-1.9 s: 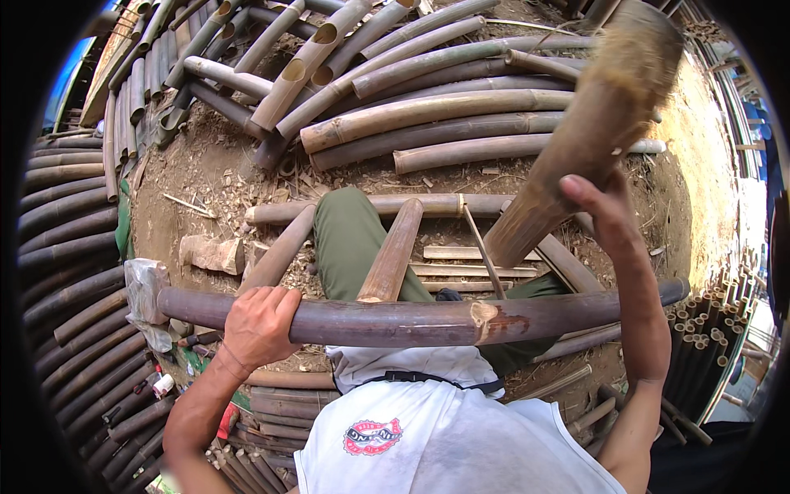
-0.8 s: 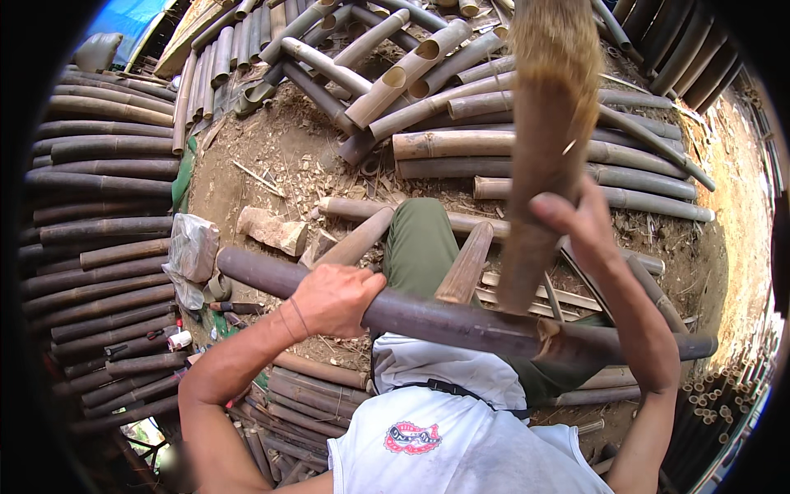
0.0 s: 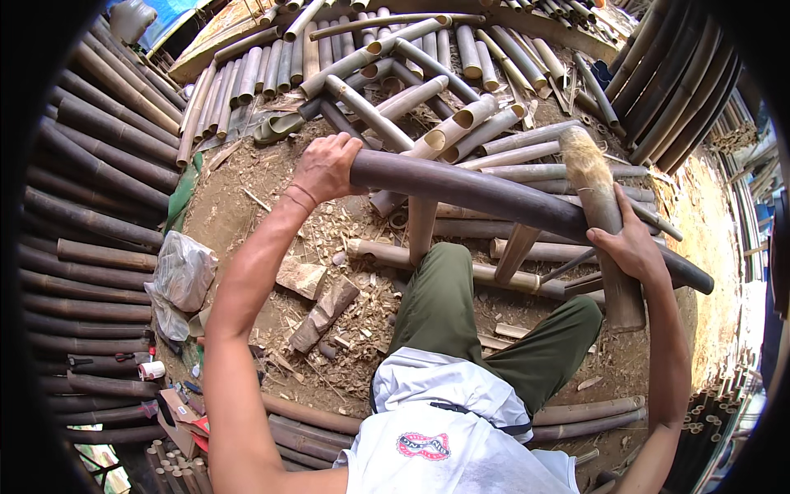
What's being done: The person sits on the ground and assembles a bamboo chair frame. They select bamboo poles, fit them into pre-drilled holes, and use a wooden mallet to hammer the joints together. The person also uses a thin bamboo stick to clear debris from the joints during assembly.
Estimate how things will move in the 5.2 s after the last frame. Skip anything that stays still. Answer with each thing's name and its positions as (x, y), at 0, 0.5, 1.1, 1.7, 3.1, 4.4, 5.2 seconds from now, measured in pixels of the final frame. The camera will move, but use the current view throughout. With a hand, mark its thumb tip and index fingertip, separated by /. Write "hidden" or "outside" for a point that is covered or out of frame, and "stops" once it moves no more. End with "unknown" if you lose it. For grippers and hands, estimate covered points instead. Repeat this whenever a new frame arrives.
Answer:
wooden mallet with frayed end: (602, 220) (453, 166) (460, 125) (647, 341) (706, 249) (713, 245) (636, 177)
ladder-like bamboo chair frame: (494, 220) (488, 204) (495, 211) (568, 235) (610, 237) (600, 235) (556, 233)
left hand: (362, 190)/(363, 148) (361, 178)/(360, 152) (351, 180)/(355, 153) (413, 198)/(417, 160) (611, 225)/(598, 200) (610, 228)/(598, 197) (514, 201)/(508, 169)
right hand: (591, 233)/(614, 183) (439, 169)/(471, 121) (432, 125)/(471, 98) (624, 346)/(642, 340) (694, 241)/(708, 229) (695, 247)/(710, 238) (624, 197)/(641, 154)

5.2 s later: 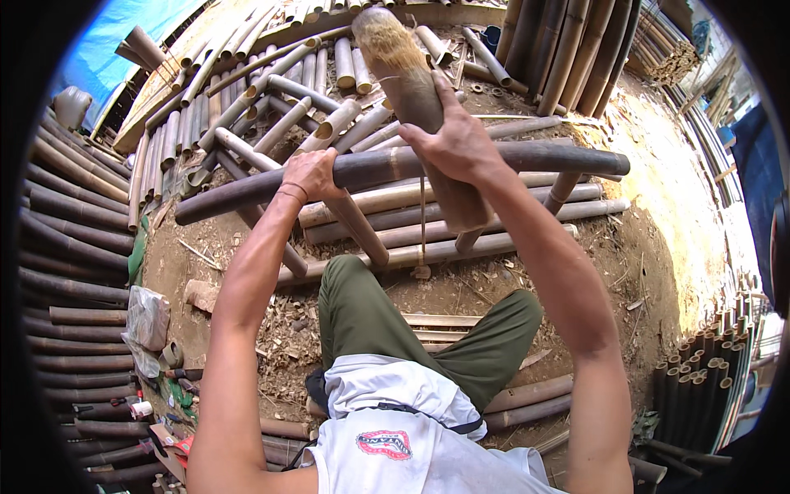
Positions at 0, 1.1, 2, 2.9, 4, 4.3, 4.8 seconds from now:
wooden mallet with frayed end: (420, 117) (539, 347) (531, 349) (531, 349) (464, 119) (455, 154) (546, 168)
ladder-like bamboo chair frame: (401, 210) (424, 225) (443, 212) (462, 208) (425, 206) (417, 214) (463, 204)
left hand: (339, 193)/(328, 166) (356, 229)/(339, 188) (334, 215)/(325, 182) (400, 210)/(397, 163) (395, 197)/(382, 174) (396, 202)/(381, 181) (426, 199)/(418, 157)
right hand: (410, 145)/(442, 90) (540, 344)/(563, 344) (620, 182)/(609, 163) (560, 294)/(584, 304) (450, 145)/(479, 100) (446, 170)/(470, 123) (543, 202)/(567, 170)

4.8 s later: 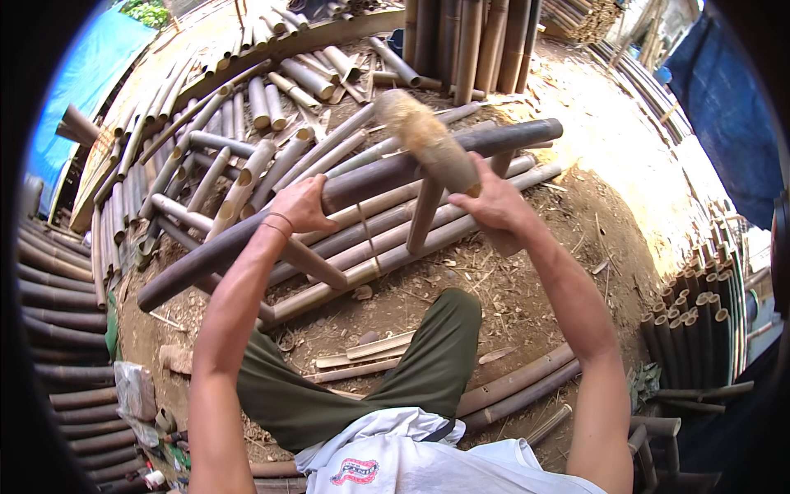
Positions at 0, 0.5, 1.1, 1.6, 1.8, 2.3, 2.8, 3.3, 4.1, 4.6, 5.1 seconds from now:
wooden mallet with frayed end: (447, 163) (530, 139) (534, 143) (431, 182) (341, 199) (320, 175) (225, 263) (173, 271) (422, 174) (362, 211) (557, 131)
ladder-like bamboo chair frame: (377, 220) (389, 217) (357, 229) (311, 256) (307, 259) (291, 268) (263, 276) (255, 285) (336, 257) (345, 247) (357, 239)
left hand: (337, 225)/(324, 185) (361, 211)/(347, 185) (307, 241)/(297, 195) (209, 303)/(204, 265) (210, 298)/(204, 266) (208, 297)/(202, 271) (214, 298)/(189, 275) (215, 300)/(192, 281) (263, 273)/(251, 238) (266, 269)/(253, 236) (299, 245)/(285, 218)
right hand: (452, 199)/(478, 158) (522, 147)/(547, 128) (526, 152)/(544, 139) (444, 220)/(461, 168) (367, 235)/(394, 167) (339, 222)/(378, 170) (244, 291)/(273, 227) (195, 313)/(211, 240) (417, 218)/(460, 158) (374, 259)/(398, 195) (544, 170)/(575, 135)

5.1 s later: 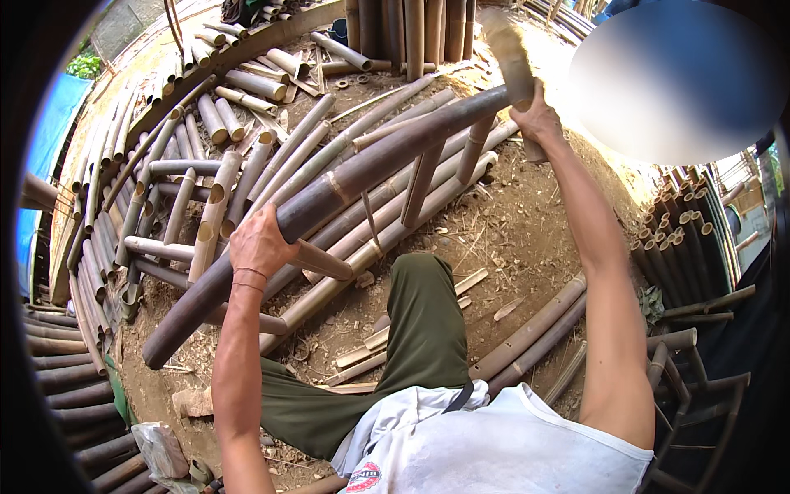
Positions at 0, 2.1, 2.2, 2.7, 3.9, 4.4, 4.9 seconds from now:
wooden mallet with frayed end: (517, 82) hidden hidden hidden hidden (530, 276) (530, 276)
ladder-like bamboo chair frame: (352, 222) (399, 298) (401, 300) (395, 310) (413, 289) (397, 258) (369, 242)
left hand: (294, 244)/(273, 220) (332, 272)/(309, 268) (335, 274)/(312, 267) (297, 339)/(291, 357) (313, 340)/(330, 360) (296, 300)/(306, 325) (274, 288)/(280, 314)
right hand: (510, 119)/(531, 84) (450, 245)/(457, 239) (452, 247)/(460, 240) (447, 251)/(460, 251) (468, 249)/(480, 226) (451, 218)/(465, 199) (426, 205)/(439, 192)

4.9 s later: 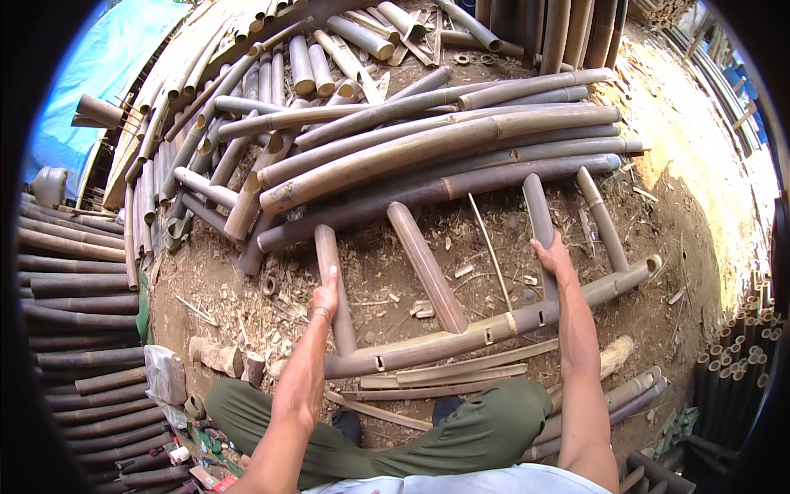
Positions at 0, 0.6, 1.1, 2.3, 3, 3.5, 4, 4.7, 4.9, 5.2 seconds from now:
wooden mallet with frayed end: (601, 366) (601, 366) (601, 366) (601, 366) (602, 369) (623, 357) (626, 355) hidden hidden hidden
ladder-like bamboo chair frame: (454, 259) (489, 266) (466, 277) (462, 273) (464, 274) (472, 274) (446, 279) stops
single split bamboo slat: (378, 411) (378, 411) (378, 411) (378, 411) (378, 411) (378, 411) (378, 411) (378, 411) (394, 411) (395, 412)
left hand: (331, 270)/(331, 294) (367, 293)/(340, 289) (338, 304)/(317, 296) (345, 302)/(318, 296) (430, 283)/(401, 283) (423, 280)/(404, 282) (338, 264)/(321, 259) (413, 384)/(396, 407) (408, 398)/(398, 408) (409, 396)/(399, 404)
right hand: (533, 241)/(552, 229) (565, 372)/(590, 376) (546, 374)/(573, 374) (571, 308)/(582, 329) (580, 362)/(608, 363) (578, 386)/(593, 393) (602, 367)/(612, 370) (615, 371)/(620, 371) (682, 334)/(690, 332) (547, 331)/(546, 319)

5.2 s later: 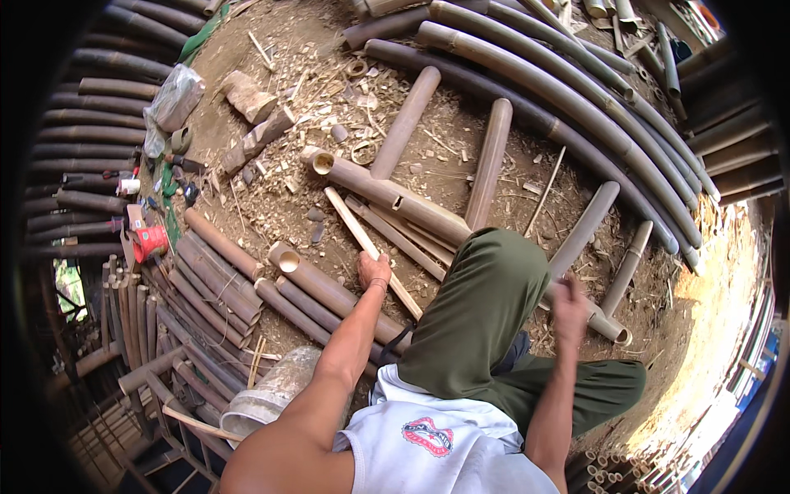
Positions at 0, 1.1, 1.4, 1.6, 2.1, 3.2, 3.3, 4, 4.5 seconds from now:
wooden mallet with frayed end: hidden hidden hidden hidden hidden hidden hidden (625, 420) (559, 375)
single split bamboo slat: (373, 253) (339, 231) (431, 172) (482, 179) (513, 177) stops
bunch of split bamboo slats: (407, 237) (436, 250) (526, 185) (555, 192) (573, 205) (566, 229) stops
bamboo tube with lengthwise slot: (296, 317) (296, 317) (296, 317) (296, 317) (315, 331) (261, 268) (267, 242) (748, 314) (701, 430)
left hand: (386, 254)/(369, 255) (354, 224)/(348, 229) (443, 172)/(427, 147) (486, 196)/(483, 176) (326, 309)/(309, 319) (244, 250)/(264, 228) (248, 222)/(271, 200) unknown
right hand: (558, 286)/(562, 278) (465, 287)/(472, 281) (513, 250)/(518, 243) (542, 234)/(546, 228) (552, 220)/(583, 209) (615, 243)/(624, 229) (621, 260)/(631, 243) (623, 310)/(674, 304) (545, 356)/(544, 377)

